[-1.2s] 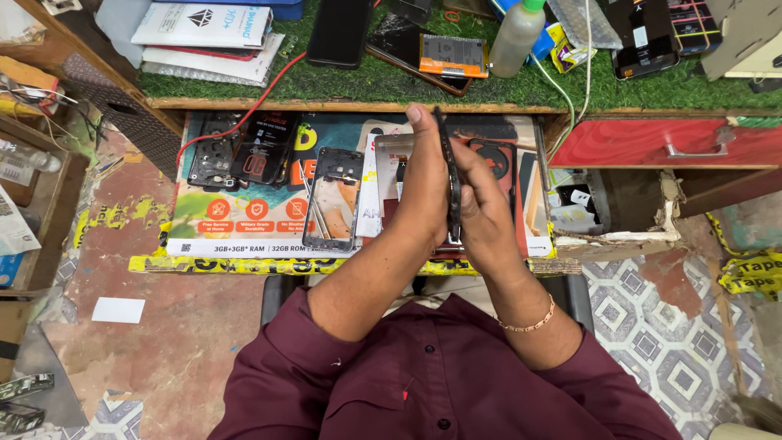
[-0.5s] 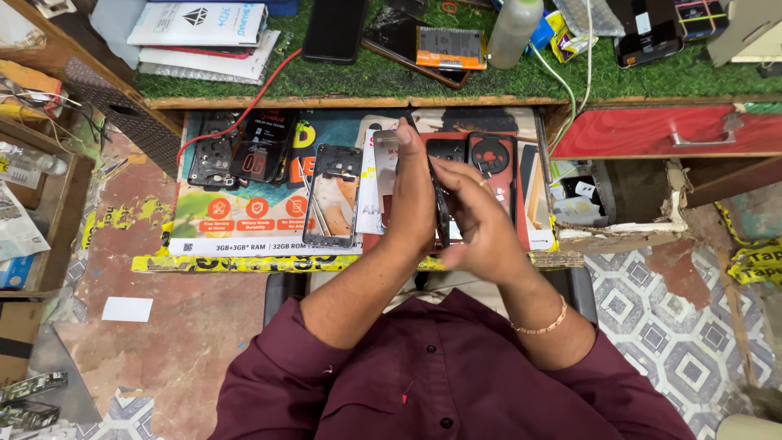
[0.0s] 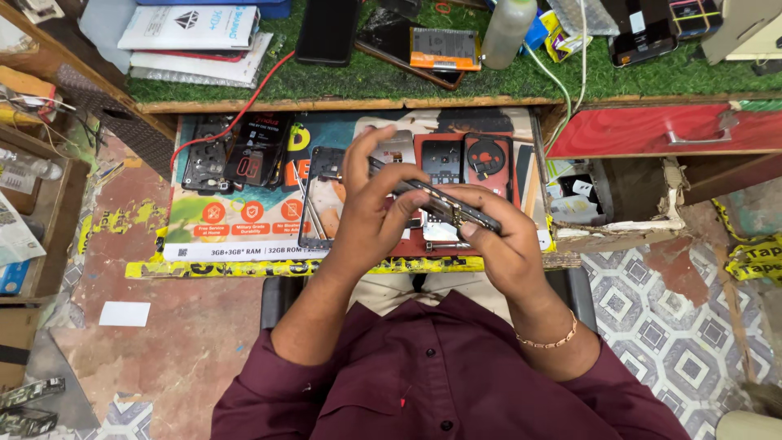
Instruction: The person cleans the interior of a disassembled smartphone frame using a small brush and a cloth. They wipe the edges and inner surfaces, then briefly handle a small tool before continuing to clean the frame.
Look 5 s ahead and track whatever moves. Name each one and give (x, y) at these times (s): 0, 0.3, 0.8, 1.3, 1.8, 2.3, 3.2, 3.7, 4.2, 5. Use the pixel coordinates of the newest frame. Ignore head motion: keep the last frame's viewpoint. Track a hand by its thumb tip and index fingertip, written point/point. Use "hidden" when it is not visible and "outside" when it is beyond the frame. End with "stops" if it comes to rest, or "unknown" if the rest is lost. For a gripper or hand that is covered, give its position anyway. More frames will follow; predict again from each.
black smartphone mid-frame: (447, 205) (447, 218) (446, 226) (448, 227) (442, 226) (441, 225) (440, 224) (427, 204) (419, 196) (415, 191)
left hand: (430, 197)/(424, 177) (437, 217)/(432, 198) (435, 227)/(430, 212) (435, 227)/(432, 213) (428, 225)/(426, 212) (428, 223)/(423, 212) (426, 224)/(424, 212) (418, 198)/(391, 140) (414, 194)/(375, 137) (407, 196)/(388, 145)
right hand: (463, 225)/(443, 192) (448, 231)/(449, 215) (450, 254)/(448, 224) (450, 257)/(448, 229) (444, 256)/(443, 227) (446, 254)/(447, 224) (442, 252)/(444, 224) (432, 253)/(431, 201) (447, 270)/(428, 194) (441, 249)/(427, 195)

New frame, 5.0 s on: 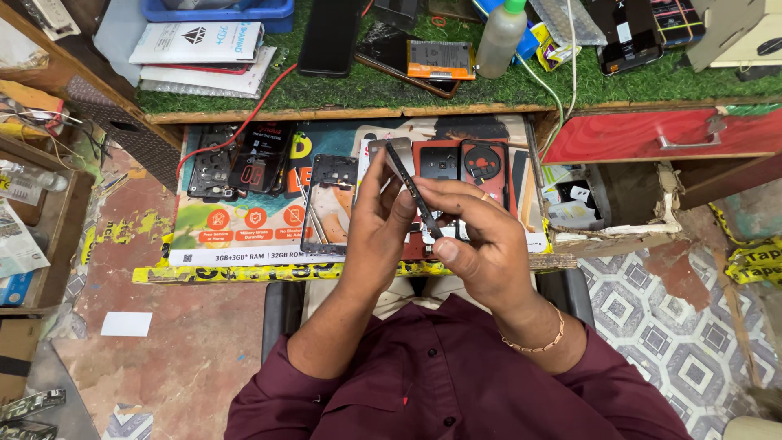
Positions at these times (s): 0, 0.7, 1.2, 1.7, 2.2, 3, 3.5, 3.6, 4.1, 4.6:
black smartphone mid-frame: (414, 193) (420, 245) (412, 270) (411, 282) (413, 270) (446, 202) (444, 205) (443, 205) (431, 171) (439, 179)
left hand: (407, 198)/(388, 151) (396, 216)/(434, 187) (414, 230)/(444, 210) (424, 236)/(458, 257) (410, 227)/(445, 220) (404, 134)/(428, 147) (401, 138)/(433, 145) (404, 140)/(432, 147) (404, 177)/(395, 123) (437, 189)/(420, 159)
right hand: (440, 246)/(426, 197) (407, 264)/(433, 183) (401, 278)/(406, 236) (410, 265)/(416, 239) (406, 286)/(401, 229) (458, 175)/(421, 143) (460, 179)/(428, 145) (462, 181)/(426, 146) (472, 224)/(456, 146) (441, 212)/(444, 164)

